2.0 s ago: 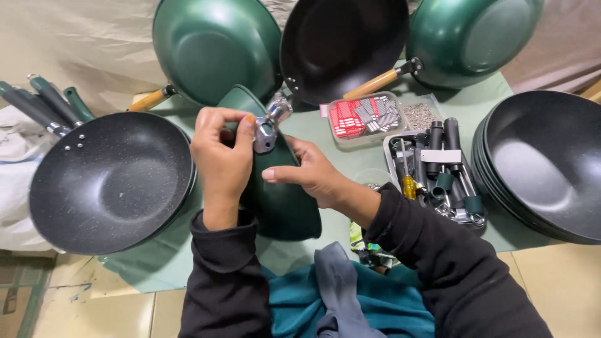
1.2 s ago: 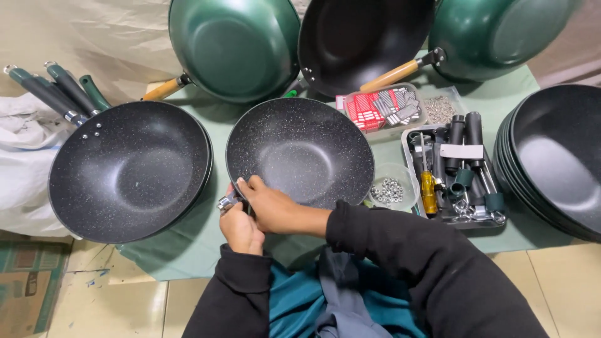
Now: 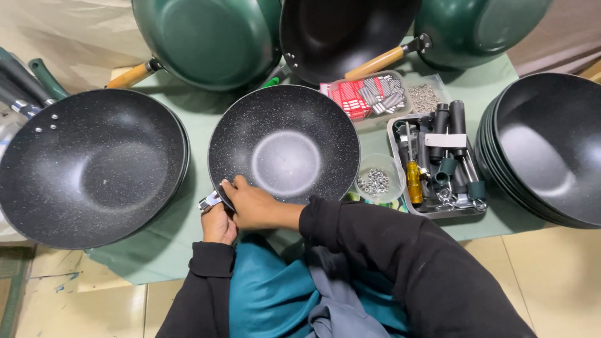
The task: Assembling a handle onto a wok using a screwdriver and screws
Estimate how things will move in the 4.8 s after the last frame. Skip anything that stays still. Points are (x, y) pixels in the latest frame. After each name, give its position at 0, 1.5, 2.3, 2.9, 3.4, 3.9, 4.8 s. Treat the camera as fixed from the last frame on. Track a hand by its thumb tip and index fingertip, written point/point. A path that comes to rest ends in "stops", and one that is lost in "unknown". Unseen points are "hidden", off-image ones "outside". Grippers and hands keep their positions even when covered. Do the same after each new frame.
chrome handle bracket: (209, 200) (200, 200) (198, 201) (198, 196) (199, 193) stops
left hand: (229, 193)/(225, 189) (216, 194)/(218, 193) (209, 195)/(214, 193) (206, 194)/(212, 192) (209, 194)/(213, 192) (207, 200)/(213, 197) (221, 200)/(222, 201)
right hand: (237, 215)/(225, 183) (372, 172)/(370, 173) (363, 183)/(363, 181) (368, 181)/(368, 181) (381, 177)/(380, 176) (266, 201)/(261, 196) (231, 182)/(229, 181)

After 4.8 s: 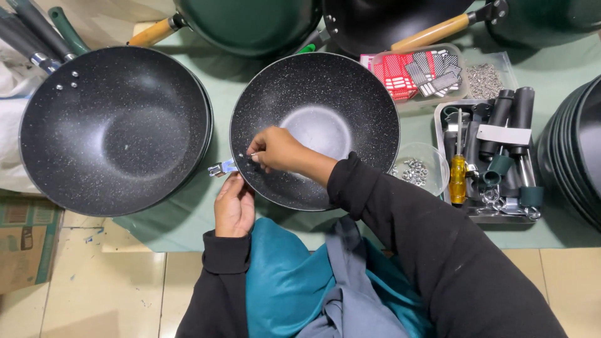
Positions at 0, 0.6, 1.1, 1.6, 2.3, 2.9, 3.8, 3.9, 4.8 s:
left hand: (242, 176)/(242, 178) (243, 176)/(240, 173) (244, 175)/(242, 172) (245, 174)/(241, 168) (244, 182)/(239, 175) (246, 182)/(234, 171) (251, 172)/(238, 161) (252, 171)/(240, 161) (257, 169)/(243, 175)
right hand: (254, 159)/(252, 158) (249, 164)/(248, 162) (246, 165)/(248, 163) (250, 167)/(250, 165) (253, 204)/(252, 164) (260, 200)/(250, 166) stops

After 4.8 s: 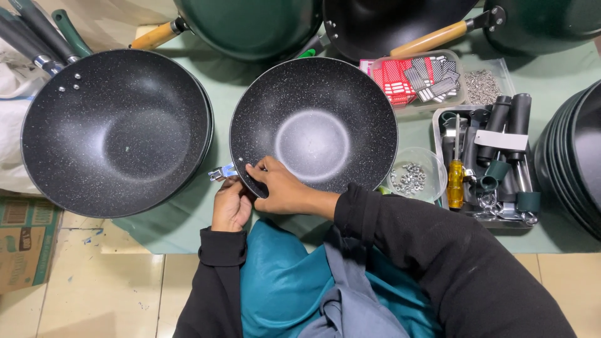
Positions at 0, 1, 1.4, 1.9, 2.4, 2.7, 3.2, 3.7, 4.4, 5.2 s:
left hand: (255, 173)/(241, 179) (252, 174)/(242, 174) (251, 176)/(245, 173) (251, 175)/(243, 169) (249, 178)/(241, 168) (247, 178)/(241, 170) (247, 179)/(244, 170) stops

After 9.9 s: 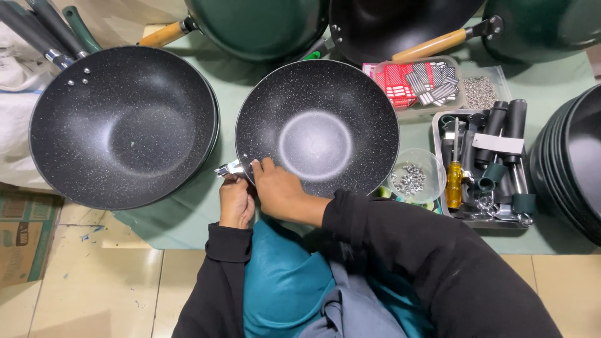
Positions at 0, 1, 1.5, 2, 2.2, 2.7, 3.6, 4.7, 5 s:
small green wok with speckled black interior: (317, 136) (309, 143) (351, 106) (355, 124) (354, 121) (348, 125) (343, 130) stops
chrome handle bracket: (229, 169) (248, 123) (415, 38) (430, 77) (432, 76) (427, 83) (421, 88) stops
left hand: (250, 172)/(248, 168) (255, 135)/(247, 134) (389, 49)/(387, 48) (403, 61)/(409, 65) (414, 73)/(408, 70) (409, 80)/(400, 81) (406, 83)/(395, 86) (402, 87)/(393, 86) (406, 83)/(395, 86)
right hand: (270, 193)/(258, 163) (279, 178)/(269, 155) (387, 98)/(377, 76) (411, 103)/(410, 101) (410, 105)/(410, 102) (404, 107)/(404, 107) (400, 112)/(398, 110) stops

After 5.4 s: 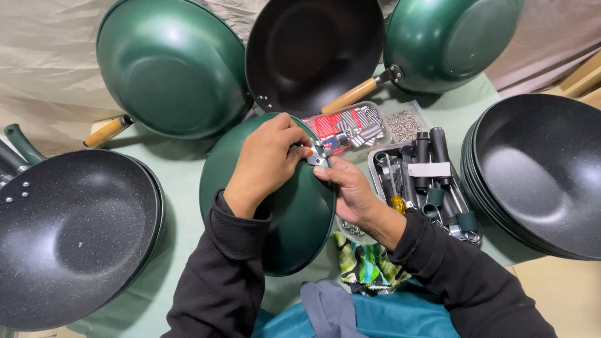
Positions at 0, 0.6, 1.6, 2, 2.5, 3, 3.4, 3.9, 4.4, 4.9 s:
small green wok with speckled black interior: (268, 195) (266, 197) (264, 199) (265, 199) (265, 201) (264, 204) (250, 209) (227, 196) (264, 195) (265, 196)
chrome handle bracket: (326, 147) (324, 151) (323, 153) (324, 152) (324, 153) (321, 153) (297, 157) (193, 184) (184, 247) (184, 250)
left hand: (310, 146)/(303, 150) (310, 149)/(303, 151) (310, 151)/(302, 157) (310, 152)/(300, 156) (310, 152)/(302, 157) (307, 150)/(298, 157) (281, 158)/(277, 161) (184, 201)/(184, 196) (201, 239)/(197, 239) (204, 239)/(197, 235)
right hand: (319, 172)/(318, 169) (316, 173)/(315, 170) (315, 175)/(313, 173) (316, 175)/(315, 173) (313, 175)/(314, 173) (309, 174)/(309, 171) (287, 184)/(285, 176) (231, 243)/(208, 218) (239, 270)/(208, 241) (226, 276)/(218, 251)

